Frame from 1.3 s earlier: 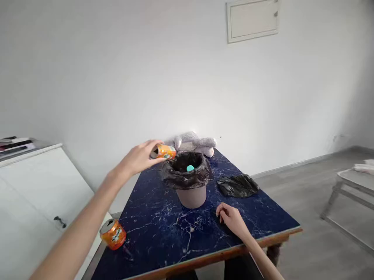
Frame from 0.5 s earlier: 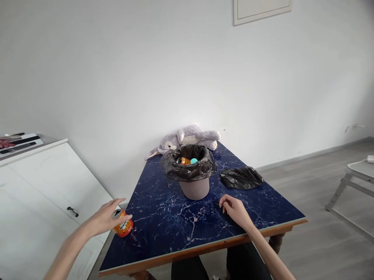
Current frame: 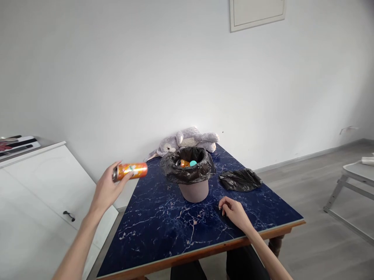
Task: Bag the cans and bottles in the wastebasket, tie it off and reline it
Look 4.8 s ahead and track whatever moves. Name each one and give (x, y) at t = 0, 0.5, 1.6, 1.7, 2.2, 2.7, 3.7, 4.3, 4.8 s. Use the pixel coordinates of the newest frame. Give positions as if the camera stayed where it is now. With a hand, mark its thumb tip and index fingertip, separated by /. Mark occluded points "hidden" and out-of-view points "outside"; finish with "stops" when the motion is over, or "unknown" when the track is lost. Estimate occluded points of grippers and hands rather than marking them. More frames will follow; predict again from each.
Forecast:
orange soda can: (131, 171) (188, 171) (188, 171) (188, 171) (188, 171) (188, 171) (188, 171) (188, 171) hidden
mauve plastic wastebasket: (193, 180) (193, 180) (191, 182) (192, 183) (193, 196) (190, 193) stops
filled black trash bag: (189, 167) (189, 167) (189, 167) (189, 167) (187, 183) (189, 174) (193, 175) (192, 174) (192, 182)
left hand: (129, 173)/(121, 162) (173, 148)/(168, 143) (172, 186)/(177, 182) (173, 188)/(177, 184) (159, 192)/(169, 188) (163, 158)/(162, 157) (163, 162)/(162, 160) (149, 167)/(143, 164) (154, 192)/(153, 185)
right hand: (224, 206)/(220, 209) (223, 204)/(220, 207) (206, 193)/(207, 180) (207, 196)/(207, 182) (219, 188)/(217, 180) (212, 151)/(217, 144) (211, 161)/(217, 162) (238, 154)/(254, 158) (233, 193)/(234, 187)

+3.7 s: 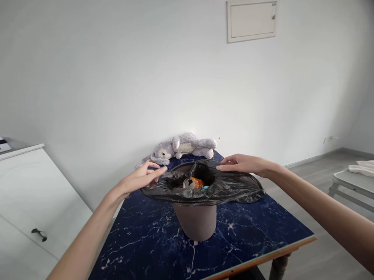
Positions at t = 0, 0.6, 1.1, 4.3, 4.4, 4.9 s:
filled black trash bag: (198, 187) (198, 186) (196, 194) (195, 177) (192, 175) (189, 176)
left hand: (163, 170)/(161, 168) (146, 178)/(139, 174) (151, 209)/(149, 199) (188, 160)/(193, 159) (178, 156)/(183, 157) (176, 156)/(178, 165)
right hand: (220, 170)/(224, 172) (252, 163)/(269, 168) (244, 208)/(243, 200) unknown

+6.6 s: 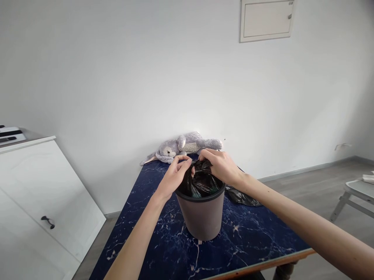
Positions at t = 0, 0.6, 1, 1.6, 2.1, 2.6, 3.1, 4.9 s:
left hand: (193, 159)/(191, 161) (190, 161)/(187, 160) (187, 157)/(186, 157) (188, 162)/(191, 164) (182, 166)/(179, 169) (187, 161)/(181, 164) (174, 172)/(170, 178) (159, 209)/(158, 214)
right hand: (214, 165)/(202, 164) (193, 169)/(202, 178) (198, 160)/(195, 162) (201, 164)/(192, 165) (216, 163)/(210, 171) (209, 162)/(206, 171) (220, 163)/(216, 170) unknown

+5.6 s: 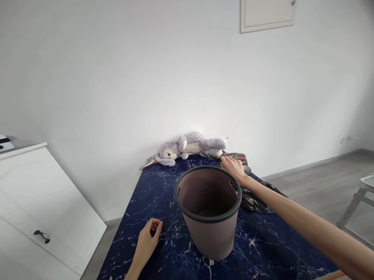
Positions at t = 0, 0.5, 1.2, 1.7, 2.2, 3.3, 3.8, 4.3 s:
empty black trash bag: (260, 199) (260, 199) (260, 199) (272, 206) (273, 207) hidden hidden hidden
left hand: (163, 222)/(161, 228) (163, 222)/(162, 227) (167, 229)/(164, 233) unknown
right hand: (224, 162)/(223, 163) (225, 179)/(219, 172) (263, 228)/(257, 218) (273, 222)/(269, 220) (275, 223)/(272, 221) unknown

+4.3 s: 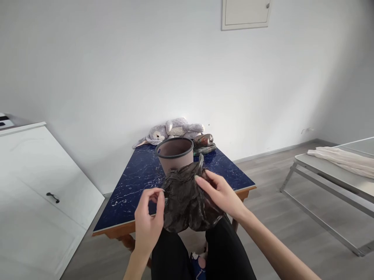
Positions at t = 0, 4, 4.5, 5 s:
mauve plastic wastebasket: (176, 156) (185, 177) (195, 197) (179, 186)
empty black trash bag: (190, 198) hidden hidden (212, 212)
left hand: (164, 194)/(161, 189) (176, 184)/(168, 192) (182, 201)/(171, 214) (161, 186)/(153, 197)

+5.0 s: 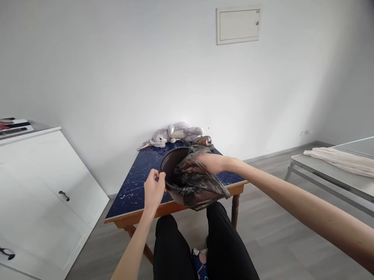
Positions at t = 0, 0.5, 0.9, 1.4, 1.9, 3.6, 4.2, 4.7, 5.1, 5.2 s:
mauve plastic wastebasket: (178, 174) (179, 175) (182, 178) (182, 178) (182, 178) (182, 178) (183, 175) (183, 172) (207, 158) (212, 156)
empty black trash bag: (198, 179) (191, 168) (190, 169) (187, 165) (179, 162) (179, 165) (179, 162) (179, 159) (205, 148) (209, 146)
left hand: (164, 173)/(158, 181) (162, 164)/(160, 173) (173, 165)/(174, 160) (164, 168)/(169, 174) (156, 148)/(156, 145) (157, 159)/(154, 157) (175, 187)/(164, 169) (163, 193)/(161, 187) stops
right hand: (190, 168)/(187, 169) (190, 165)/(191, 170) (192, 161)/(178, 158) (194, 155)/(189, 147) (198, 149)/(197, 141) (194, 143)/(192, 151) (181, 177)/(180, 162) (181, 167)/(182, 162) (213, 151)/(210, 145) (217, 150)/(213, 143)

